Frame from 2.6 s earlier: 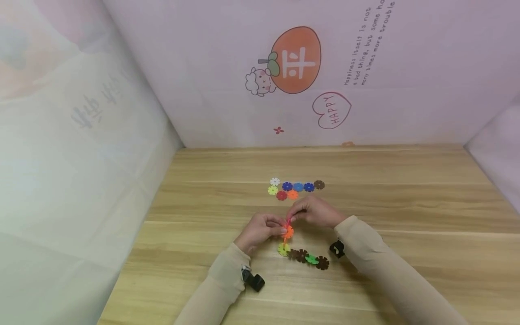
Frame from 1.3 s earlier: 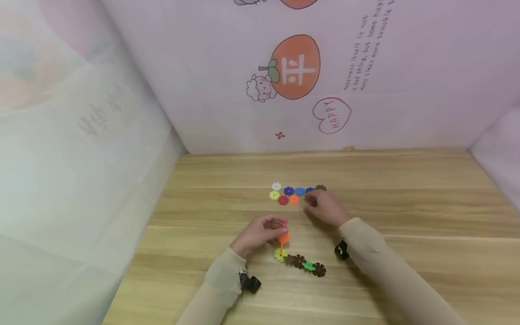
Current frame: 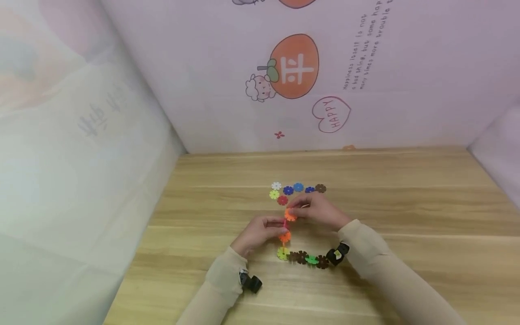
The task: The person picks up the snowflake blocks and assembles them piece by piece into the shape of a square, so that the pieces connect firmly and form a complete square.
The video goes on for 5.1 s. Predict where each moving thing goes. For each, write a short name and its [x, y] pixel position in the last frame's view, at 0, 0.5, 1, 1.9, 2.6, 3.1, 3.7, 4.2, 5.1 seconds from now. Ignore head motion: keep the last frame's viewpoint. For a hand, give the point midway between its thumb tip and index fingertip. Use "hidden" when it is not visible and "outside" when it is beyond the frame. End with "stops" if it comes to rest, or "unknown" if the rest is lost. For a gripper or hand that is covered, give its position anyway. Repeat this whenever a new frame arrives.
orange snowflake block: [291, 215] [288, 218] [287, 223] [281, 218] [276, 220] [279, 220] [281, 221] [284, 223] [279, 224]
red snowflake block: [283, 200] [283, 200] [283, 200] [283, 200] [281, 200] [289, 206] [296, 216] [296, 222] [290, 224]
left hand: [293, 227] [294, 228] [296, 231] [291, 221] [284, 220] [286, 221] [288, 221] [290, 223] [286, 225]
right hand: [293, 212] [290, 216] [289, 219] [300, 208] [287, 200] [292, 209] [300, 221] stops

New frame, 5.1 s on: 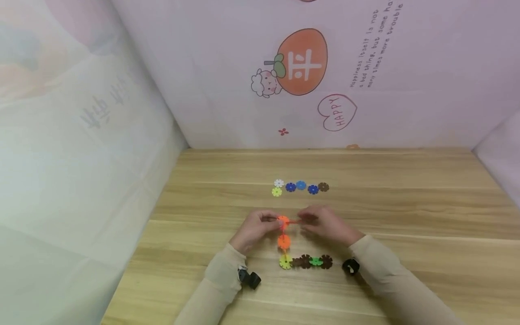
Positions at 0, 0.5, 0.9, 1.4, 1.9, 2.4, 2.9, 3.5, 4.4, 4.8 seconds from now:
multicolored snowflake block chain: [286, 262] [283, 260] [281, 261] [281, 261] [284, 260] [289, 263] [289, 264] [291, 265] [290, 263] [297, 268]
yellow snowflake block: [277, 191] [277, 191] [277, 191] [282, 196] [307, 214] [305, 222] [303, 222] [301, 222] stops
left hand: [289, 223] [286, 221] [282, 221] [283, 222] [287, 222] [288, 223] [289, 224] [289, 225] [302, 218] [303, 221]
right hand: [304, 224] [299, 201] [284, 194] [286, 199] [310, 214] [310, 222] [309, 222] [307, 222] [306, 221] [309, 217]

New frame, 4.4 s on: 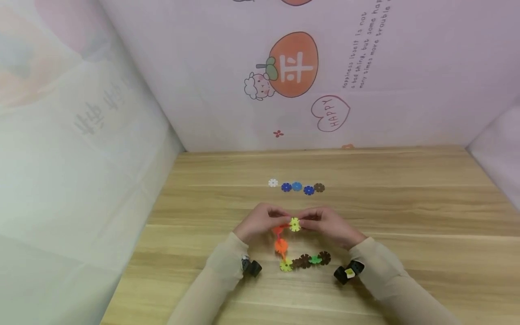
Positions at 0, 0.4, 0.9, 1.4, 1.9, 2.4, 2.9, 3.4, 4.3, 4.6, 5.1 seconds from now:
multicolored snowflake block chain: [286, 265] [293, 269] [291, 270] [291, 272] [293, 275] [291, 271] [290, 270] [291, 271] [284, 272] stops
brown snowflake block: [319, 188] [319, 188] [319, 188] [318, 187] [323, 209] [311, 220] [304, 224] [303, 224] [302, 224] [301, 225] [297, 223]
right hand: [301, 222] [304, 218] [328, 193] [323, 186] [327, 209] [318, 219] [311, 224] [309, 226] [309, 227] [308, 228] [321, 202]

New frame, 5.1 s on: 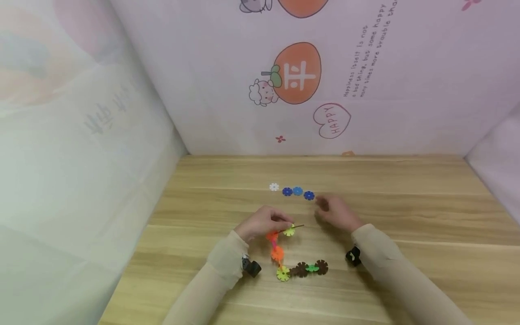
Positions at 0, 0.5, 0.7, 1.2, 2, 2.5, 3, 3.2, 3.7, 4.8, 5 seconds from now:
multicolored snowflake block chain: [283, 274] [283, 274] [283, 273] [283, 273] [285, 274] [285, 274] [287, 276] [289, 282] [300, 282] [310, 266] [310, 265]
orange snowflake block: [272, 237] [270, 237] [270, 238] [270, 238] [271, 239] [271, 240] [267, 244] [267, 247] [266, 259] [272, 263] [272, 263]
yellow snowflake block: [289, 230] [286, 230] [286, 229] [287, 231] [287, 230] [286, 233] [284, 237] [281, 238] [274, 242] stops
brown snowflake block: [298, 226] [296, 225] [295, 225] [296, 225] [297, 224] [294, 226] [288, 229] [285, 230] [279, 233] stops
dark blue snowflake block: [309, 195] [309, 195] [309, 195] [310, 207] [307, 220] [303, 223] [299, 223] [294, 223] [282, 223] [274, 221] [275, 221]
left hand: [298, 225] [299, 227] [300, 227] [303, 229] [303, 227] [303, 228] [300, 230] [298, 227] [287, 223] [279, 223] [280, 222]
right hand: [321, 206] [315, 196] [313, 196] [316, 208] [312, 219] [308, 223] [305, 221] [301, 221] [296, 213] [300, 191] [302, 196]

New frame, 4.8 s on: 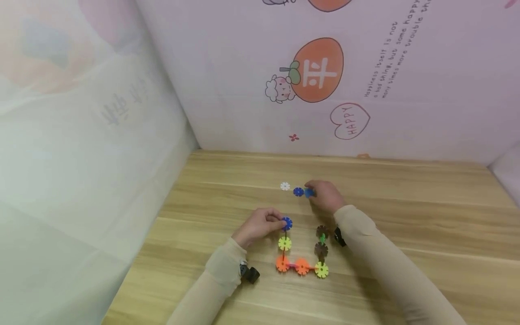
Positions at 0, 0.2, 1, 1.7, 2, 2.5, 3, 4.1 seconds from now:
light blue snowflake block: [309, 192] [312, 197] [309, 220] [303, 224] [304, 225] [299, 227] stops
right hand: [313, 192] [314, 197] [313, 223] [307, 229] [305, 229] [310, 227] [320, 206] [304, 191]

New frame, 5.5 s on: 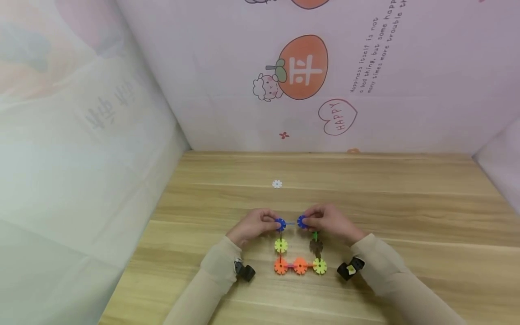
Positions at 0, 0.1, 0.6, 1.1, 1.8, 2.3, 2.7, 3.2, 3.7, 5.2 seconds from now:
multicolored snowflake block chain: [320, 266] [320, 267] [320, 267] [320, 267] [323, 267] [325, 268] [323, 265] [321, 262] [318, 259] [317, 256]
orange snowflake block: [281, 266] [281, 267] [281, 268] [282, 268] [284, 269] [288, 279] stops
red snowflake block: [281, 256] [281, 257] [281, 257] [281, 258] [283, 259] [285, 269] stops
yellow snowflake block: [281, 246] [281, 246] [281, 246] [281, 247] [282, 248] [283, 257] [280, 261] stops
brown snowflake block: [280, 235] [281, 235] [281, 236] [280, 236] [281, 237] [280, 247] [275, 251] [271, 254] stops
dark blue snowflake block: [280, 225] [281, 225] [281, 225] [280, 226] [281, 227] [277, 236] [270, 241] [265, 244] stops
light blue snowflake block: [291, 224] [291, 224] [290, 225] [289, 225] [289, 226] [285, 231] [278, 235] [272, 237] stops
dark blue snowflake block: [303, 221] [302, 223] [300, 224] [298, 223] [296, 224] [292, 228] [285, 231] [277, 230] stops
white snowflake block: [277, 183] [277, 183] [277, 183] [277, 183] [277, 183] [277, 183] [277, 183] [277, 183] [275, 182] [293, 216]
right hand: [308, 220] [308, 221] [306, 221] [304, 220] [301, 222] [297, 223] [291, 223] [300, 199] [285, 182] [297, 217]

